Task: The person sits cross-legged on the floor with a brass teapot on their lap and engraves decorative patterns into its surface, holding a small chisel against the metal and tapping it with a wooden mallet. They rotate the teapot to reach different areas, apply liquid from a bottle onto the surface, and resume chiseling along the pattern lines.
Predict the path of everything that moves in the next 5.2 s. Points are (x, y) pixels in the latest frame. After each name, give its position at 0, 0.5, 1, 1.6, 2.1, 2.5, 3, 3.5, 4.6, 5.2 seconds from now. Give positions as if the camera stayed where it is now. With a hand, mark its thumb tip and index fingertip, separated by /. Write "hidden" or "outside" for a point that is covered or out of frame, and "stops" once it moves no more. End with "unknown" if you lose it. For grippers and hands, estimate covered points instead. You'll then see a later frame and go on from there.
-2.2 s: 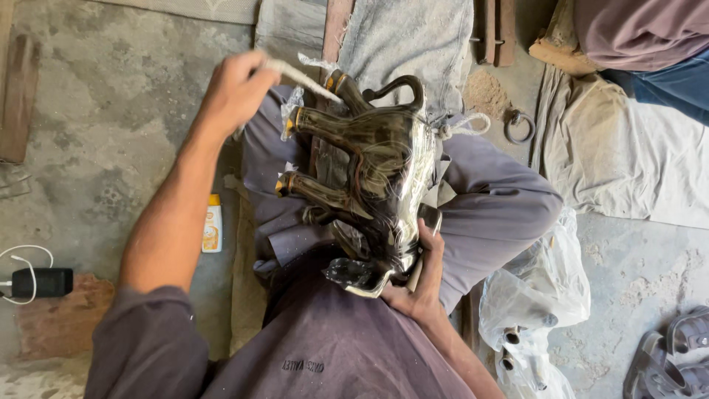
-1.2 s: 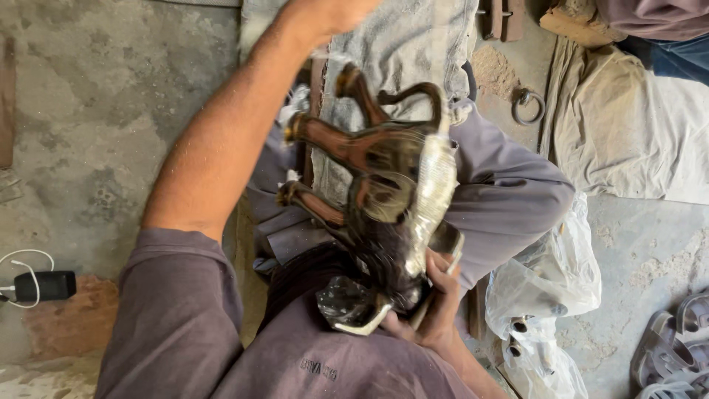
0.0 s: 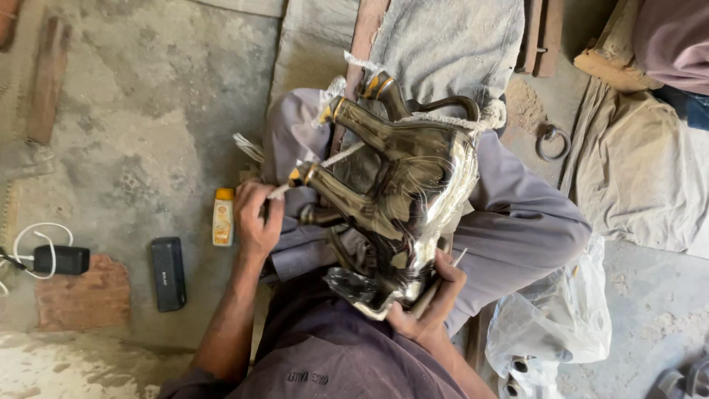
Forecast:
shiny brass animal figurine: (410, 188) (399, 196) (359, 203) (367, 202) (422, 186) stops
white knotted rope: (354, 147) (398, 142) (385, 140) (380, 135) (406, 123) stops
small wooden-handled chisel: (432, 292) (426, 283) hidden hidden (408, 278) (342, 196) (437, 196) (462, 208) (475, 258) (459, 273)
long wooden mallet stick: hidden (452, 247) (452, 247) (452, 247) (452, 247) (446, 233) (513, 242) (587, 244) (505, 286) (509, 327)
left hand: (281, 189)/(274, 183) (281, 180)/(287, 164) (254, 192)/(256, 177) (251, 187)/(250, 176) (428, 296)/(425, 268) (357, 207)/(338, 183) (445, 220)/(443, 189) (457, 231)/(462, 203) (455, 248)/(462, 247) (438, 255)/(445, 253)
right hand: (392, 297)/(443, 261) (392, 298)/(421, 252) (472, 255)/(489, 238) (563, 287)/(549, 281) (407, 289)/(424, 287) (437, 232)/(461, 207) (472, 271)/(507, 259) (524, 269)/(557, 263) (451, 276)/(467, 280) (445, 280)/(465, 285)

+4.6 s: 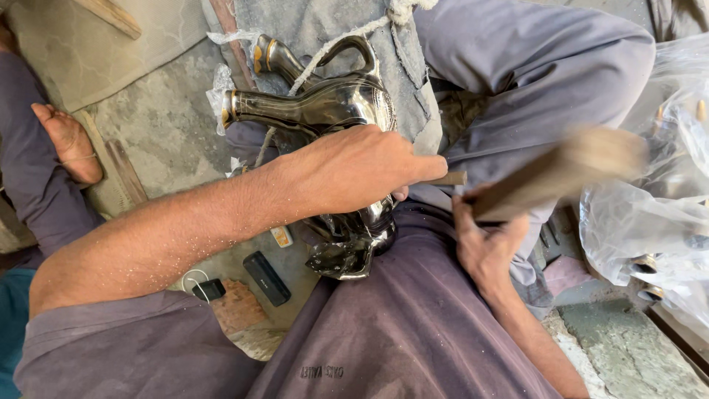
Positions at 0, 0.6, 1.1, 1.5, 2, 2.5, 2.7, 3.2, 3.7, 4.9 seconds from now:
small wooden-handled chisel: (443, 178) (429, 205) (406, 217) (406, 225) (301, 167) (320, 191) (319, 192) (330, 202) (334, 200) hidden
long wooden mallet stick: (548, 177) (564, 229) (455, 239) (445, 246) (577, 139) (455, 114) (394, 172) (342, 257) (371, 243) (436, 199)
left hand: (410, 180)/(423, 173) (394, 196)/(405, 189) (388, 206)/(402, 202) (382, 202)/(402, 206) (337, 184)/(312, 149) (356, 189)/(324, 181) (354, 185)/(325, 175) (363, 197)/(341, 183) (371, 201)/(351, 185) (371, 208)/(372, 183)
right hand: (467, 196)/(486, 193) (457, 205)/(482, 202) (448, 204)/(480, 204) (451, 211)/(484, 214) (475, 204)/(523, 188) (511, 176)/(525, 144) (472, 172)/(466, 148) (419, 223)/(430, 181) (421, 205)/(423, 175) (493, 178)/(496, 170)

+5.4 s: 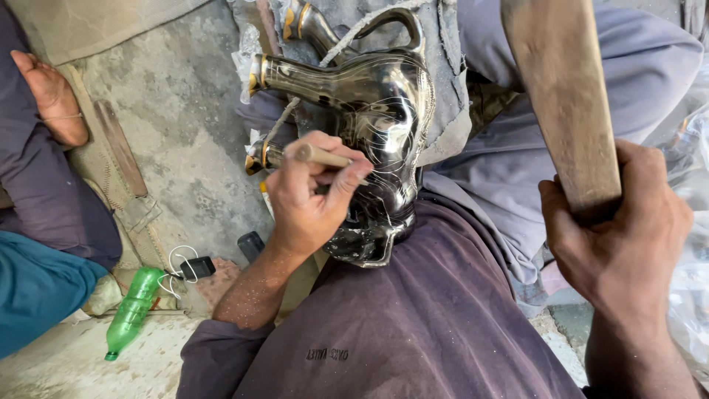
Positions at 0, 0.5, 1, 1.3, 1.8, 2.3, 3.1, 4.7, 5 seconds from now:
shiny brass animal figurine: (377, 122) (377, 122) (377, 122) (377, 122) (377, 122) (377, 122) (377, 122) (291, 160) (248, 153)
small wooden-handled chisel: (327, 157) (345, 177) (408, 169) (449, 163) (468, 210) (458, 170) hidden (230, 127) (188, 185)
long wooden mallet stick: (571, 122) (423, 137) (436, 143) (530, 146) (522, 204) (630, 161) (485, 173) hidden hidden
small rectangular sharpening stone: hidden hidden hidden hidden hidden hidden hidden outside (445, 99)
left hand: (365, 160)/(339, 144) (382, 175)/(351, 152) (391, 182)/(377, 150) (420, 176)/(447, 146) (437, 188)/(459, 192) (425, 185)/(454, 160) (391, 180)/(368, 165) (244, 142)/(241, 149) (204, 168)/(203, 170)
right hand: (550, 186)/(603, 157) (531, 123)/(526, 95) (551, 153)/(542, 112) (549, 178)/(575, 169) (500, 208)/(527, 209) (575, 195)/(612, 190) (555, 198)/(565, 170) (706, 139)/outside (452, 129)/(481, 83)

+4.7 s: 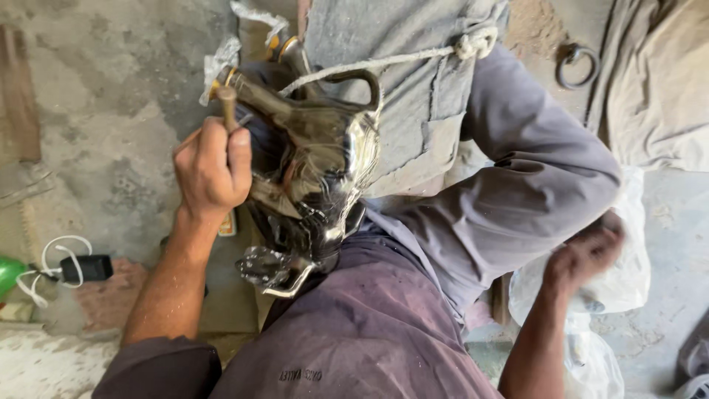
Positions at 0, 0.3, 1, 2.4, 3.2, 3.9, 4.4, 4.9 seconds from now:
small wooden-handled chisel: (229, 113) (169, 163) hidden (324, 233) (406, 207) (332, 177) (338, 179) (395, 216)
small white bottle with orange cap: (228, 224) (223, 211) (217, 195) (443, 164) (417, 245) (439, 164) (444, 157) (448, 212)
small rectangular sharpening stone: (607, 225) (441, 145) (431, 139) (408, 146) stops
left hand: (241, 133)/(232, 139) (196, 149)/(190, 150) (234, 202)/(198, 182) (330, 236)/(324, 205) (398, 229)/(405, 190) (344, 188)/(331, 166) (346, 191)/(338, 167) (402, 232)/(428, 188)
right hand: (601, 225)/(611, 206) (444, 175)/(474, 143) (438, 148)/(446, 127) (454, 177)/(442, 144) (413, 263)/(411, 225) (459, 182)/(441, 151) (468, 168)/(444, 143) (417, 235)/(446, 193)

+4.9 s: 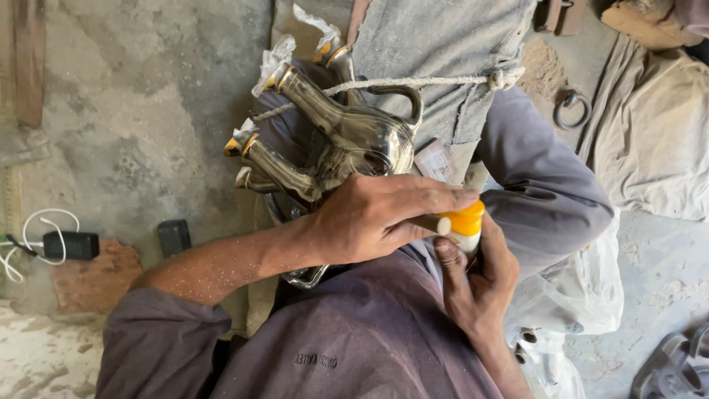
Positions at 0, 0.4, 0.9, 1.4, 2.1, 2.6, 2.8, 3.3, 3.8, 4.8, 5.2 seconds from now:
small wooden-handled chisel: (430, 224) (295, 218) (217, 215) (300, 216) (479, 219) (492, 157) (499, 183) (497, 176) (498, 191) (446, 211) (444, 209)
small white bottle with orange cap: (465, 227) (386, 196) (225, 238) (237, 251) (243, 248) stops
small rectangular sharpening stone: (436, 162) (436, 162) (431, 162) (438, 155) (434, 170) (431, 180) (430, 184) (430, 187) (435, 187) (441, 189) (441, 189)
left hand: (431, 240)/(469, 202) (332, 229)/(324, 215) (226, 219)/(227, 204) (234, 226)/(206, 214) (463, 175)/(460, 169) (439, 150)/(446, 147) (432, 159)/(438, 147) (451, 155)/(451, 149) (450, 155)/(448, 148) (448, 156)/(449, 150) (448, 160)/(451, 153)
right hand: (438, 245)/(467, 210) (413, 280)/(428, 214) (411, 214)/(426, 171) (415, 196)/(446, 159) (473, 224)/(487, 189) (429, 155)/(512, 139) (433, 178)/(516, 166) (445, 180)/(525, 169) (437, 176)/(520, 170) (447, 224)/(451, 209) (444, 225)/(449, 209)

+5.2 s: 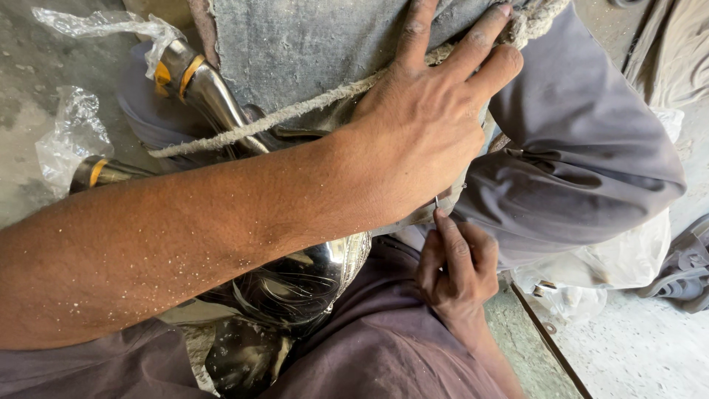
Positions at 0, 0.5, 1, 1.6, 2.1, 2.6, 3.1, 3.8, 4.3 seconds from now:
small wooden-handled chisel: (438, 207) (440, 209) (452, 198) (444, 206) (466, 218) (453, 206) (468, 209) (466, 217) (471, 223)
left hand: (435, 148)/(439, 132) (426, 146)/(431, 129) (448, 154)/(453, 113) (461, 128)/(464, 97) (453, 135)/(460, 97) (479, 110)/(481, 85) (483, 98)/(484, 82) (478, 125)/(482, 90) (454, 146)/(471, 91)
right hand: (440, 225)/(444, 213) (446, 225)/(451, 212) (448, 203)/(451, 195) (452, 208)/(453, 199) (459, 200)/(459, 195) (462, 204)/(459, 195) (464, 196)/(460, 189) (465, 205)/(462, 198) (464, 202)/(466, 197)

